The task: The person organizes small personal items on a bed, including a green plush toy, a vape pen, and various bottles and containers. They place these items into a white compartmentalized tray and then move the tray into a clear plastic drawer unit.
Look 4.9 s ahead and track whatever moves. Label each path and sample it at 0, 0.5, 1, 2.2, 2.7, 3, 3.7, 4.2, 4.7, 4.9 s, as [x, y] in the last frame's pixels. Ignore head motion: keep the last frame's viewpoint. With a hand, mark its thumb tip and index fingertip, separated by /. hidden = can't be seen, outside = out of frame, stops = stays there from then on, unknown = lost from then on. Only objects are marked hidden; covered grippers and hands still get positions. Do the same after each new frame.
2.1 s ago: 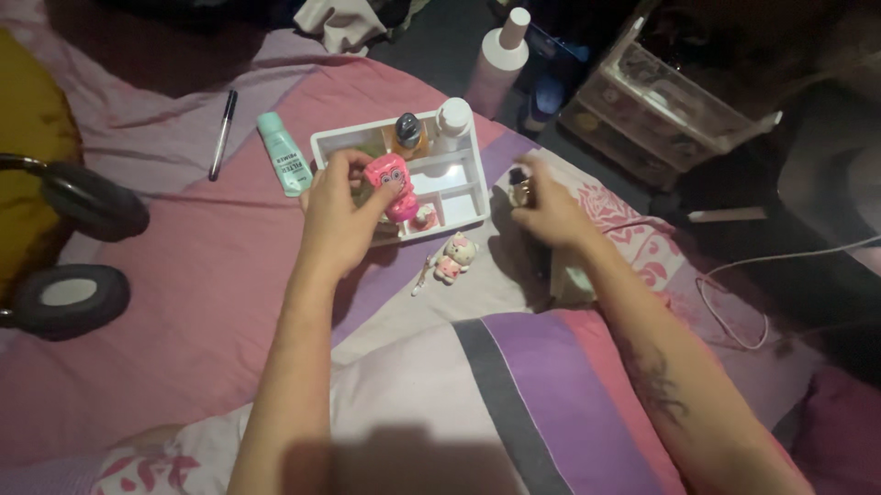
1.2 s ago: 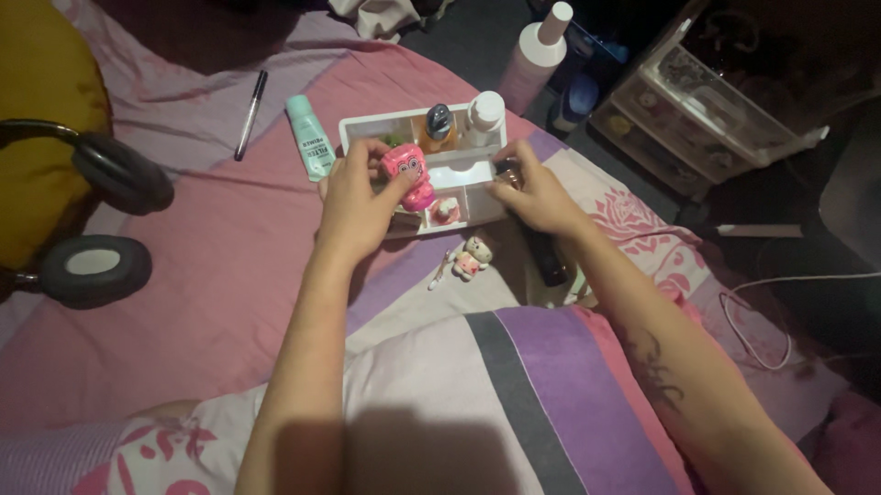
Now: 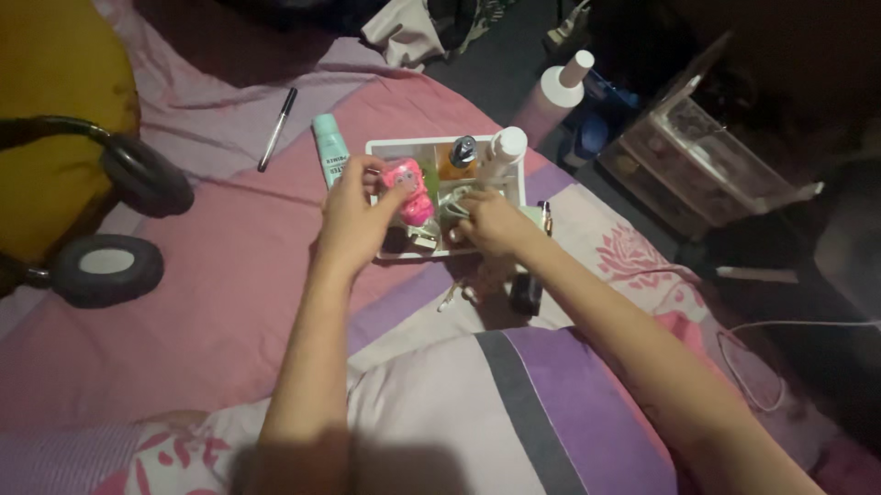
pink cartoon toy: [409, 191] [400, 189] [407, 190] [420, 189] [426, 182] [445, 177] [488, 182] [470, 189] [454, 195] [454, 195]
pale green cloth: [482, 234] [505, 254] [490, 236] [494, 250] [500, 252] [533, 208] [618, 208] [623, 211] [416, 271] [394, 309]
left hand: [409, 188]/[386, 173] [397, 180]/[378, 170] [405, 183]/[387, 172] [422, 185]/[400, 168] [433, 184]/[418, 154] [449, 188]/[439, 150] [488, 203]/[484, 177] [469, 203]/[471, 171] [422, 250]/[420, 225] [407, 302]/[409, 283]
right hand: [466, 224]/[462, 207] [473, 214]/[476, 209] [451, 218]/[453, 201] [466, 203]/[481, 214] [464, 201]/[465, 210] [539, 171]/[524, 169] [650, 172]/[618, 159] [642, 167]/[629, 168] [537, 187]/[527, 184] [500, 218]/[500, 193]

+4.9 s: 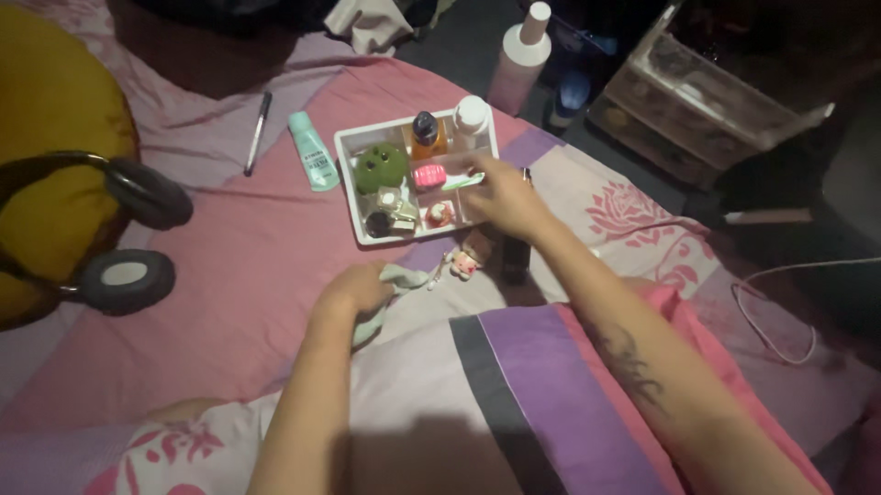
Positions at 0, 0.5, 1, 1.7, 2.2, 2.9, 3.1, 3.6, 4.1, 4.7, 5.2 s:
pale green cloth: [385, 296] [338, 303] [370, 272] stops
thin green stick: [461, 180] [458, 180] [469, 171] [486, 157] [484, 184] [481, 218] [477, 200] [463, 196] [472, 193] [498, 182] [556, 221]
left hand: [394, 287]/[397, 268] [442, 275]/[433, 261] [433, 272]/[432, 255] [437, 281]/[433, 271] [437, 283]/[430, 274] [399, 230]/[356, 164] [414, 234]/[392, 173] [412, 234]/[395, 173] [411, 226]/[384, 163] [380, 191]/[365, 157] [454, 152]/[454, 151]
right hand: [473, 188]/[470, 161] [477, 171]/[478, 164] [468, 177]/[472, 173] [500, 176]/[502, 172] [417, 178]/[420, 168] [508, 223]/[501, 213] [504, 206]/[498, 198] [486, 200]/[478, 196] [502, 200]/[493, 190] [528, 199]/[516, 183] [574, 242]/[561, 219]

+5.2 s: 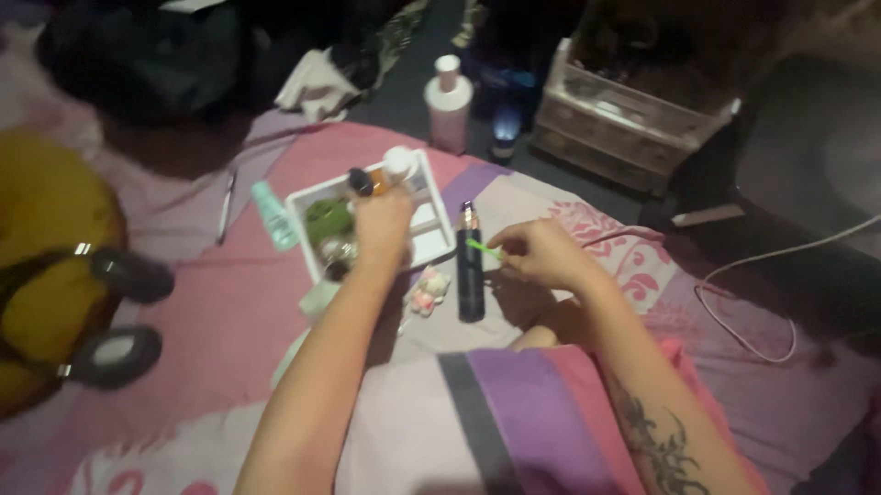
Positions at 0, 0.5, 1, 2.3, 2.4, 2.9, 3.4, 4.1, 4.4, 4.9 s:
pale green cloth: [310, 316] [310, 316] [310, 316] [310, 316] [310, 316] [341, 324] [320, 381] [308, 384] stops
Hello Kitty figurine: [428, 290] [428, 290] [428, 290] [428, 290] [428, 290] [428, 290] [418, 302] [408, 209] [397, 214] [389, 215]
small white figurine: [439, 286] [439, 286] [439, 286] [439, 286] [439, 286] [439, 286] [439, 286] [439, 286] [439, 286] [526, 297]
thin green stick: [482, 247] [492, 232] [491, 236] [465, 238] [455, 241] [470, 252] [507, 273] stops
left hand: [392, 200]/[393, 199] [402, 196]/[398, 202] [399, 192]/[394, 193] [386, 198]/[388, 193] [342, 206]/[343, 198] [327, 334]/[324, 310] [388, 316]/[389, 312] [393, 334]/[382, 318] stops
right hand: [503, 263]/[490, 245] [508, 243]/[497, 234] [510, 247]/[499, 236] [481, 248]/[471, 240] [473, 250]/[463, 240] [487, 260]/[490, 250] [418, 291]/[424, 275] [394, 225]/[390, 200] [394, 230]/[383, 205] [497, 299]/[502, 291]

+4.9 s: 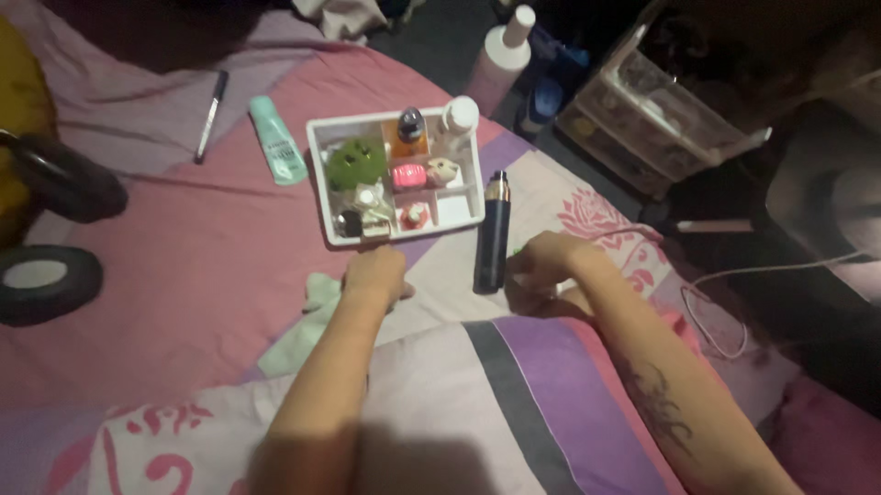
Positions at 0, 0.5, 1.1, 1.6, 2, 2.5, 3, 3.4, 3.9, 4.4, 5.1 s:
small white figurine: [563, 286] [469, 159] [465, 176] stops
thin green stick: [538, 256] [538, 256] [522, 253] [459, 208] [407, 195] [370, 211] [340, 223] stops
cotton swabs: hidden hidden hidden hidden hidden hidden [402, 295] [443, 220] [445, 208] [462, 187] [442, 188]
left hand: [408, 296]/[391, 281] [410, 298]/[393, 283] [413, 294]/[395, 293] [414, 294]/[395, 285] [407, 297]/[401, 284] [423, 298]/[399, 272] [437, 261]/[428, 229] [444, 206]/[446, 198] [455, 212]/[447, 201] [451, 202]/[430, 178] [431, 201]/[412, 170]
right hand: [521, 280]/[524, 273] [468, 171]/[472, 152] [534, 255]/[531, 244] [476, 212]/[468, 202] [424, 206]/[414, 190] [331, 201]/[331, 203] [425, 152]/[418, 134] [466, 222]/[461, 218] [454, 225]/[446, 198] [488, 188]/[486, 177] [476, 189]/[466, 182]

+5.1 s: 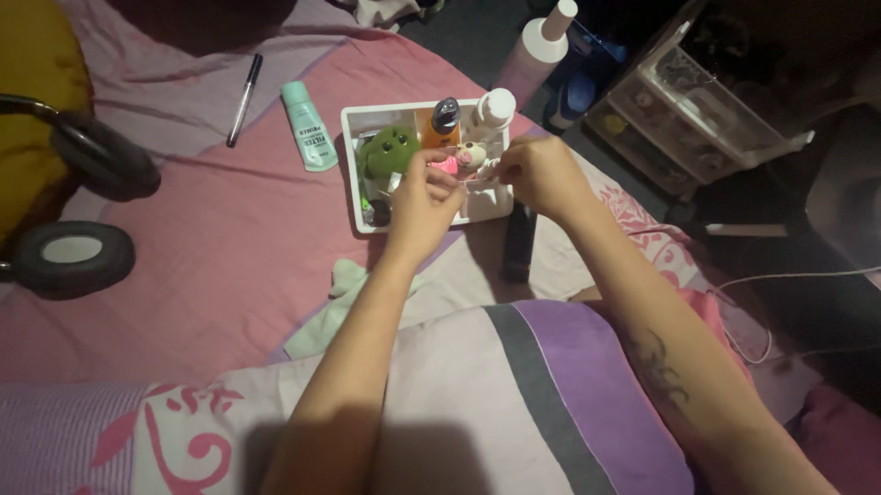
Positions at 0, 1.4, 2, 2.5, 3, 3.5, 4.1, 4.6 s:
black vape pen: [520, 235] [520, 235] [520, 235] [520, 235] [520, 235] [505, 234] [403, 176] [403, 176]
cotton swabs: [479, 177] [860, 260] [860, 260] [860, 260] [860, 260] [860, 260] hidden hidden
white compartment tray: [427, 165] [437, 155] [486, 119] [776, 160] [730, 211] [649, 212] [591, 210] [591, 210]
clear plastic drawer unit: [692, 103] [692, 103] [692, 103] [692, 103] [692, 103] [692, 103] [692, 103] [713, 98]
left hand: [463, 190]/[445, 158] [382, 208]/[369, 203] [412, 178]/[396, 162] [647, 176]/[640, 158] [617, 200]/[623, 174] [517, 244]/[555, 204] [583, 138]/[596, 109] [669, 127]/[669, 70]
right hand: [508, 180]/[499, 172] [523, 176]/[533, 165] [585, 129]/[591, 129] [872, 212]/[879, 185] [831, 254]/[825, 238] [728, 243]/[725, 228] [709, 223]/[708, 216] [819, 165]/[803, 156]

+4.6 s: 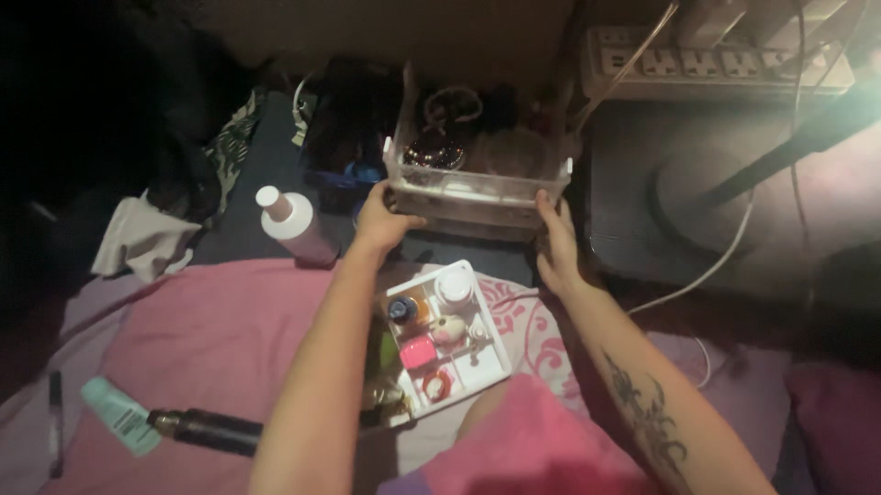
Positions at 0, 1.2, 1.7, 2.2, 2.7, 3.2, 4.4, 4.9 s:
white compartment tray: [420, 351] [420, 351] [420, 351] [420, 351] [420, 351] [420, 351] [389, 332] [146, 384]
clear plastic drawer unit: [478, 151] [446, 136] [141, 271] outside outside outside outside outside
left hand: [427, 224]/[397, 180] [386, 232]/[348, 181] [155, 376]/[73, 348] outside outside outside [328, 423]/[310, 396] outside
right hand: [544, 197]/[542, 183] [536, 218]/[534, 193] [321, 271]/[323, 248] outside/[86, 491] outside outside/[122, 490] [463, 324]/[463, 303] [307, 310]/[308, 277]

